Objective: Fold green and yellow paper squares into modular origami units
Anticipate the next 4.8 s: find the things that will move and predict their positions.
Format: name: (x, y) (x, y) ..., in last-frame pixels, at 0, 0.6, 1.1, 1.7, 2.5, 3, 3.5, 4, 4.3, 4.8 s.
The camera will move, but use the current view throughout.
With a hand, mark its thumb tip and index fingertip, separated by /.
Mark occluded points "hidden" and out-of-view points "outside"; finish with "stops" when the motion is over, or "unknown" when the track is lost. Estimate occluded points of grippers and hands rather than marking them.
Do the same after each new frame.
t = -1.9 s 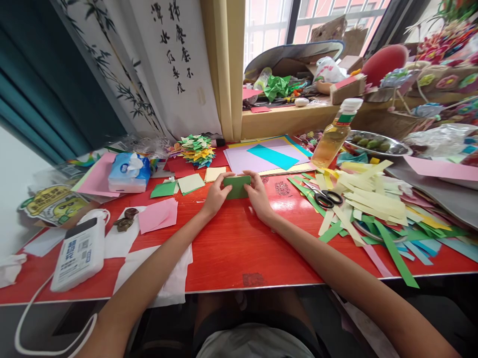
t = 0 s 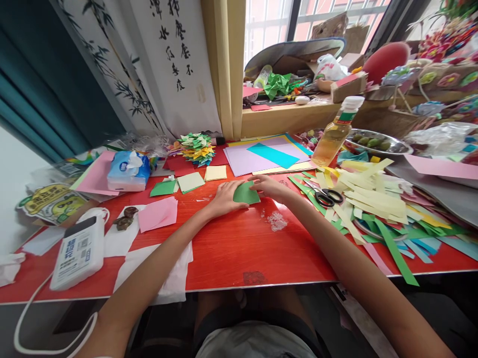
green paper square: (246, 193) (246, 191) (246, 191) (245, 190) (241, 184) (249, 184) (244, 185) stops
left hand: (251, 205)/(247, 182) (249, 202)/(245, 181) (249, 201)/(245, 182) (249, 200)/(245, 183) (235, 185)/(243, 178) (243, 190)/(244, 191) (241, 187)/(239, 177) (243, 190)/(241, 179) stops
right hand: (250, 189)/(247, 181) (260, 196)/(249, 178) (261, 198)/(250, 176) (257, 194)/(249, 174) (249, 172)/(242, 182) (254, 182)/(247, 180) (247, 190)/(244, 188) stops

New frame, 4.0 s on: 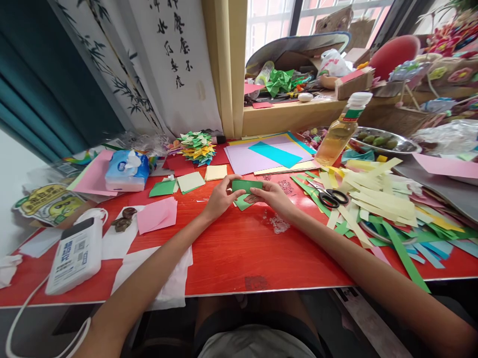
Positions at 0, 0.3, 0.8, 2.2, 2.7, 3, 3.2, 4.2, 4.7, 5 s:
green paper square: (246, 186) (247, 187) (247, 188) (248, 189) (248, 189) (243, 199) (243, 199) (241, 210) (234, 204) (225, 202)
left hand: (245, 190)/(243, 179) (245, 191)/(242, 180) (245, 191)/(242, 182) (242, 190)/(242, 182) (243, 190)/(243, 187) (246, 193)/(243, 196) (244, 191)/(240, 195) (244, 193)/(243, 198) (234, 182)/(234, 188) (227, 184)/(226, 191)
right hand: (250, 189)/(248, 188) (250, 189)/(247, 189) (250, 190)/(248, 191) (251, 190)/(246, 188) (252, 189)/(250, 190) (246, 197)/(248, 200) (250, 190)/(253, 194) (244, 202)/(248, 209) (240, 209)/(242, 217) (244, 205)/(241, 200)

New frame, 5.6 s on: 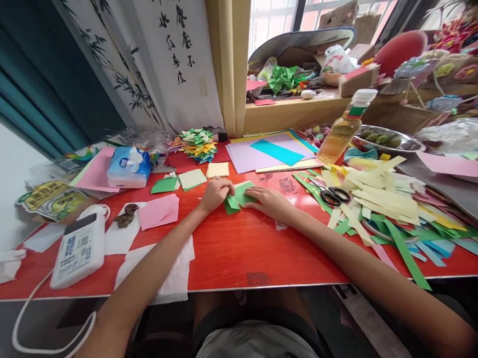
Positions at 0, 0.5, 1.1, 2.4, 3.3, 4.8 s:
green paper square: (245, 193) (247, 194) (249, 195) (252, 186) stops
left hand: (227, 188)/(234, 196) (231, 197)/(232, 205) (245, 198)/(246, 192) (249, 195)/(251, 190) (244, 184)/(246, 188) (247, 189)/(246, 180)
right hand: (245, 205)/(243, 194) (249, 204)/(246, 192) (252, 199)/(247, 181) (260, 186)/(259, 183) (259, 179)/(249, 183) (254, 184)/(254, 192)

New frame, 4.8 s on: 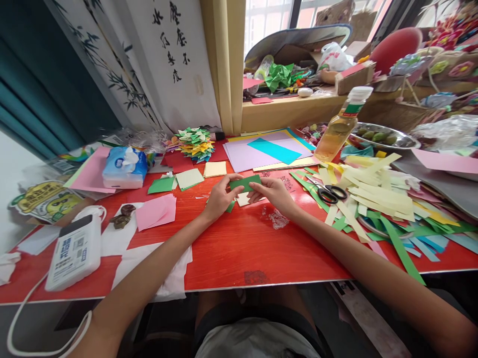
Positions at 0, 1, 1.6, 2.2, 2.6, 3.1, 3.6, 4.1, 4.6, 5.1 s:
green paper square: (245, 184) (255, 197) (248, 199) (206, 192) stops
pale yellow paper square: (243, 199) (243, 199) (243, 199) (243, 199) (243, 199) (243, 199) (249, 189) stops
white tissue sheet: (154, 271) (154, 271) (154, 271) (155, 270) (153, 264) (157, 260) stops
left hand: (244, 188)/(243, 179) (244, 189)/(243, 193) (241, 184)/(239, 192) (211, 174)/(209, 177) (209, 150)/(211, 152) (251, 203)/(251, 190) (246, 206)/(242, 194) (240, 197)/(236, 200) (243, 199)/(237, 198) (233, 191)/(227, 197)
right hand: (251, 183)/(251, 191) (252, 183)/(253, 191) (246, 192)/(247, 202) (255, 185)/(251, 187) (204, 278)/(183, 263) (227, 242)/(220, 248) (273, 184)/(264, 187) (271, 180)/(266, 181) (264, 191)/(262, 187) (266, 188)/(263, 181)

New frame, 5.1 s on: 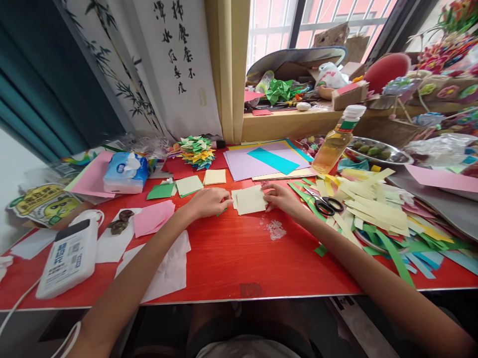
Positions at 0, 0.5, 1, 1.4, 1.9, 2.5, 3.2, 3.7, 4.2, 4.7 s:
pale yellow paper square: (250, 200) (248, 199) (249, 198) (250, 189) (247, 192) (249, 194) (250, 195) (251, 195) (251, 196) (250, 201)
left hand: (232, 200)/(226, 206) (244, 216)/(246, 196) (234, 197)/(244, 190) (245, 194)/(247, 197) (238, 188)/(239, 190) (243, 194)/(241, 185) (243, 194)/(241, 186) (243, 195)/(242, 187) (243, 196)/(242, 185) (248, 200)/(248, 203)
right hand: (264, 198)/(262, 191) (263, 199)/(263, 193) (265, 187)/(263, 194) (262, 190)/(259, 191) (257, 198)/(253, 188) (259, 195)/(260, 196) (257, 195)/(259, 196) (258, 195)/(259, 197) (259, 193)/(259, 198) (258, 195)/(255, 199)

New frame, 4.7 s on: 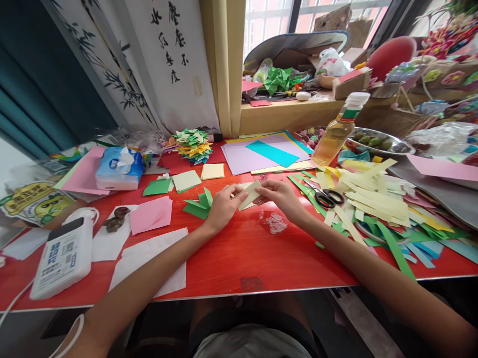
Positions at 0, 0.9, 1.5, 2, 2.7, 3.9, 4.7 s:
pale yellow paper square: (249, 194) (250, 205) (250, 206) (251, 206) (251, 206) (220, 196) (217, 184)
pale yellow paper square: (245, 202) (245, 202) (245, 202) (245, 202) (245, 202) (245, 202) (249, 193)
left hand: (247, 194)/(247, 197) (246, 192)/(245, 199) (247, 193)/(247, 197) (248, 195)/(247, 192) (247, 193)/(249, 188) (216, 176)/(220, 178) (233, 194)/(239, 192)
right hand: (257, 188)/(255, 192) (256, 190)/(254, 196) (254, 191)/(253, 198) (254, 191)/(252, 197) (252, 193)/(250, 199) (248, 208)/(245, 188) (258, 184)/(259, 197)

